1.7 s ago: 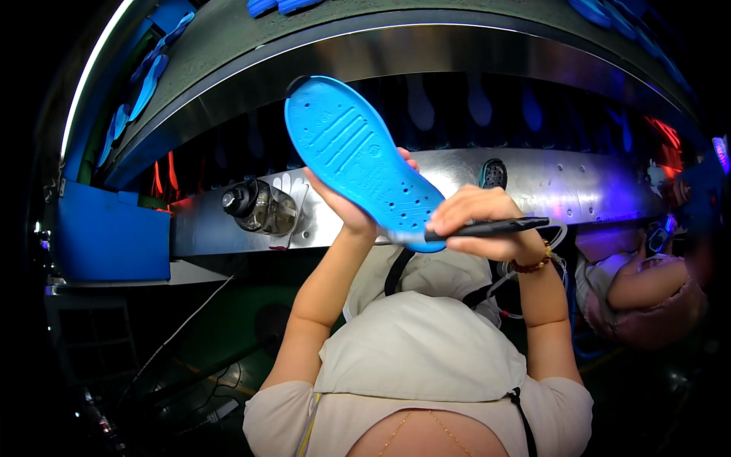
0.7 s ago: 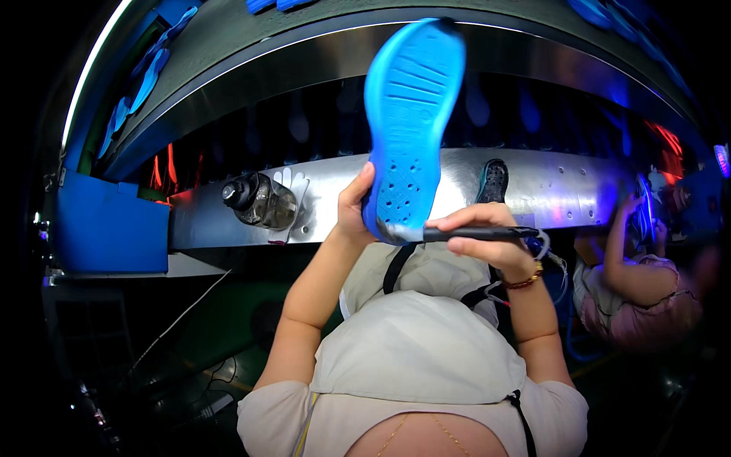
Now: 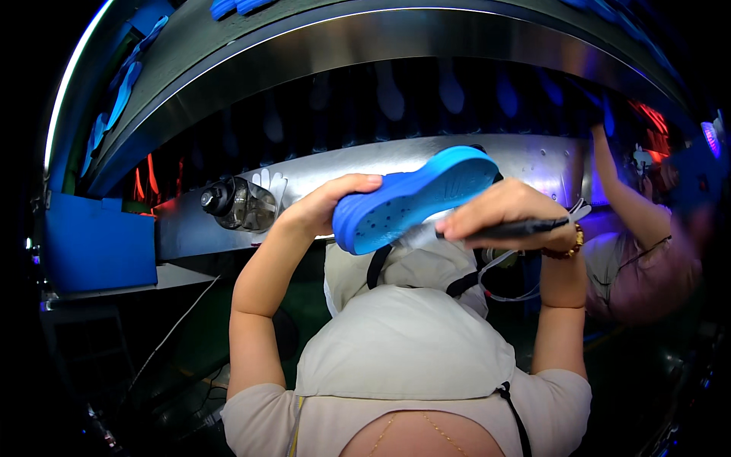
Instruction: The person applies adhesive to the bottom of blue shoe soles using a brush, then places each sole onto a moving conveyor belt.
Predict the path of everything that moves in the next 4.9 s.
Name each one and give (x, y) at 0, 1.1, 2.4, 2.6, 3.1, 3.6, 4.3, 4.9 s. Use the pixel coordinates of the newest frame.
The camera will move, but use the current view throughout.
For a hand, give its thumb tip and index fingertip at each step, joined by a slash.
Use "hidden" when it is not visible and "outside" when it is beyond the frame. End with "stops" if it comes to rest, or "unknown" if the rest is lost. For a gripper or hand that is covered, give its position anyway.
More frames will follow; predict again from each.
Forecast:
black-handled glue brush: (485, 231) (448, 261) (433, 233) (448, 199) (452, 213) (486, 229) (466, 150) (480, 183)
blue shoe sole: (416, 200) (360, 176) (366, 113) (371, 108) (423, 145) (416, 194) (402, 176) (140, 66)
left hand: (379, 178)/(402, 191) (297, 151)/(363, 135) (317, 140)/(367, 116) (326, 133)/(368, 118) (365, 130)/(406, 141) (381, 168)/(402, 184) (363, 166)/(402, 168) (131, 100)/(156, 73)
right hand: (468, 242)/(452, 232) (428, 257)/(421, 249) (414, 237)/(403, 221) (433, 212)/(423, 195) (440, 222)/(430, 210) (467, 239)/(454, 232) (459, 145)/(457, 135) (486, 178)/(470, 172)

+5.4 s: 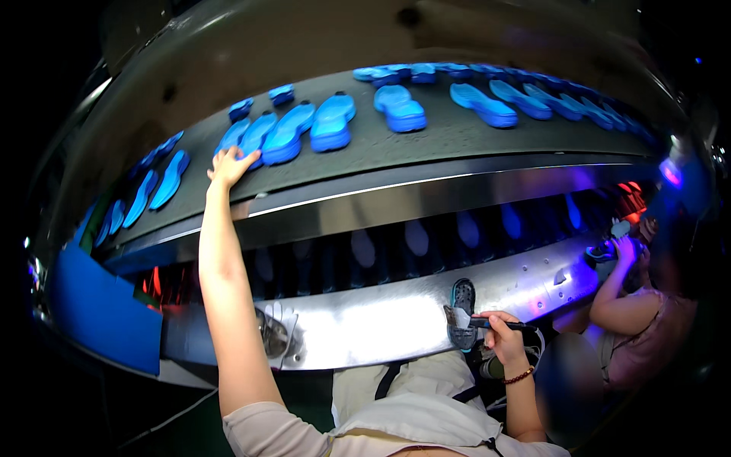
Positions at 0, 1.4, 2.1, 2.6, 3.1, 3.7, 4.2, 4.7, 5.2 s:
black-handled glue brush: (485, 323) (483, 305) (417, 297) (449, 291) (444, 336) (460, 346) (454, 349) (452, 351) (464, 343)
blue shoe sole: (233, 139) (331, 259) (406, 324) (405, 328) (402, 321) (367, 301) (359, 289) (420, 280) (432, 323)
left hand: (258, 154)/(240, 155) (326, 314)/(355, 288) (368, 316)/(409, 306) (359, 314)/(417, 308) (352, 309)/(406, 298) (319, 303)/(383, 281) (304, 291)/(371, 264) (366, 307)/(403, 291) (399, 313)/(418, 321)
right hand: (492, 317)/(483, 316) (481, 307)/(477, 293) (406, 298)/(403, 287) (433, 306)/(426, 295) (436, 340)/(426, 330) (445, 355)/(436, 343) (448, 357)/(441, 345) (446, 362)/(436, 350) (459, 357)/(446, 350)

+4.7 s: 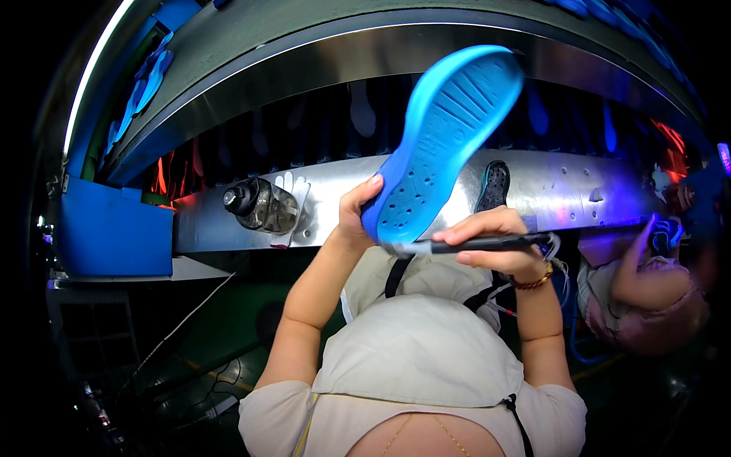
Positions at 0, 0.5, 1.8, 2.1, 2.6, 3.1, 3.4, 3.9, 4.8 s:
black-handled glue brush: (468, 244) (485, 238) (465, 278) (469, 239) (486, 212) (471, 221) (479, 212) (485, 233) (495, 210)
blue shoe sole: (440, 145) (449, 204) (395, 188) (395, 188) (363, 144) (402, 122) (410, 117) (447, 146) (452, 181)
left hand: (367, 172)/(418, 158) (410, 185)/(433, 199) (347, 157)/(409, 151) (332, 157)/(405, 138) (285, 123)/(364, 92) (352, 141)/(396, 125) (355, 134)/(399, 121) (391, 132)/(434, 139) (410, 163)/(448, 166)
right hand: (460, 257)/(449, 239) (476, 255)/(462, 243) (452, 272)/(444, 265) (450, 250)/(444, 235) (482, 234)/(471, 216) (454, 238)/(448, 218) (462, 235)/(456, 216) (472, 258)/(462, 245) (494, 221)/(481, 205)

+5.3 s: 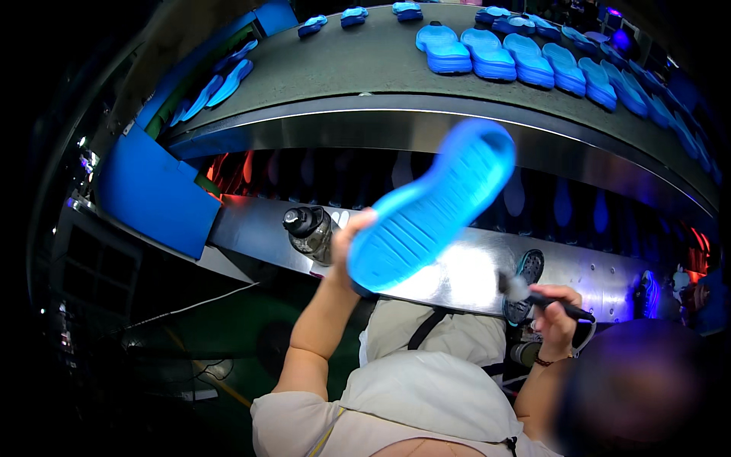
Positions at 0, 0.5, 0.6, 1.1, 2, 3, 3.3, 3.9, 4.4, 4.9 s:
black-handled glue brush: (546, 302) (545, 294) (542, 294) (545, 291) (512, 245) (515, 306) (519, 318) (516, 321) (514, 314) (532, 317)
blue shoe sole: (434, 208) (257, 77) stops
blue shoe sole: (442, 49) (442, 49) (440, 47) (436, 103) (479, 271) (466, 258) (451, 239) (442, 220) (508, 218) (504, 280)
left hand: (365, 207)/(409, 200) (417, 59)/(406, 51) (460, 71)/(432, 44) (404, 119)/(391, 105) (442, 243)/(487, 248) (425, 228)/(489, 238) (407, 223)/(480, 227) (389, 204)/(465, 200) (452, 236)/(492, 232) (476, 253)/(489, 273)
right hand: (548, 302)/(541, 290) (550, 291)/(544, 282) (549, 292)/(541, 283) (546, 290)/(541, 278) (501, 245)/(501, 233) (504, 311)/(500, 298) (501, 327)/(499, 315) (504, 325)/(501, 313) (512, 323)/(508, 305) (518, 335)/(512, 321)

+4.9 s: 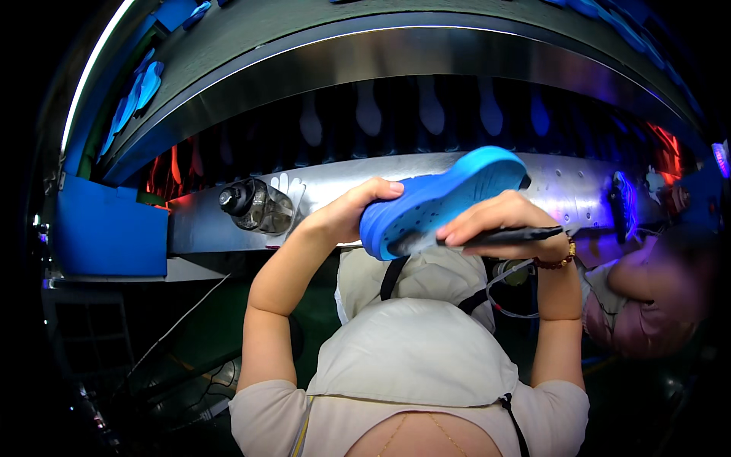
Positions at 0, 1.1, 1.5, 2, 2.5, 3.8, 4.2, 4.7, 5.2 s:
black-handled glue brush: (480, 238) (502, 238) (459, 215) (457, 263) (471, 227) (478, 247) (494, 264) (480, 219) (486, 225)
blue shoe sole: (443, 202) (395, 191) (407, 203) (376, 182) (362, 153) (456, 175) (451, 221) (429, 201) (378, 148)
left hand: (393, 180)/(423, 198) (317, 156)/(363, 161) (356, 162)/(420, 162) (309, 154)/(387, 135) (284, 125)/(365, 100) (400, 159)/(432, 171) (426, 196)/(433, 205) (394, 179)/(423, 190) (310, 161)/(351, 150)
right hand: (469, 262)/(454, 248) (494, 248)/(486, 231) (440, 224)/(436, 210) (443, 269)/(434, 256) (471, 240)/(458, 223) (462, 268)/(451, 259) (483, 268)/(467, 262) (475, 231)/(462, 214) (491, 221)/(479, 212)

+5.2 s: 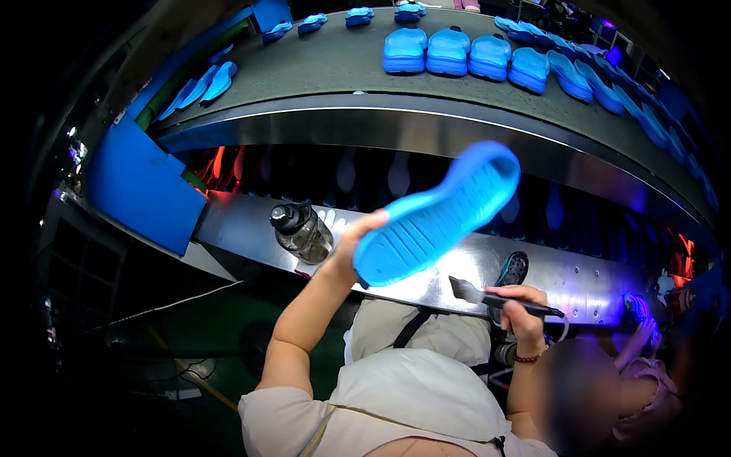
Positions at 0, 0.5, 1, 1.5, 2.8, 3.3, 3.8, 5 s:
black-handled glue brush: (506, 302) (531, 291) (526, 292) (513, 282) (513, 274) (512, 284) (513, 313) (516, 315)
blue shoe sole: (437, 217) (265, 68) stops
blue shoe sole: (404, 51) (404, 51) (389, 91) (441, 270) (464, 268) (449, 239) (433, 221) (494, 279)
left hand: (379, 211)/(413, 211) (361, 48)/(357, 47) (372, 99)/(363, 91) (413, 240)/(458, 253) (424, 233)/(479, 243) (398, 218)/(471, 222) (376, 206)/(449, 198) (486, 258)/(492, 268)
right hand: (511, 299)/(502, 290) (537, 287)/(528, 281) (528, 288)/(520, 278) (512, 285)/(508, 270) (495, 284)/(492, 270) (496, 292)/(493, 277) (502, 326)/(499, 312) (504, 328)/(495, 316)

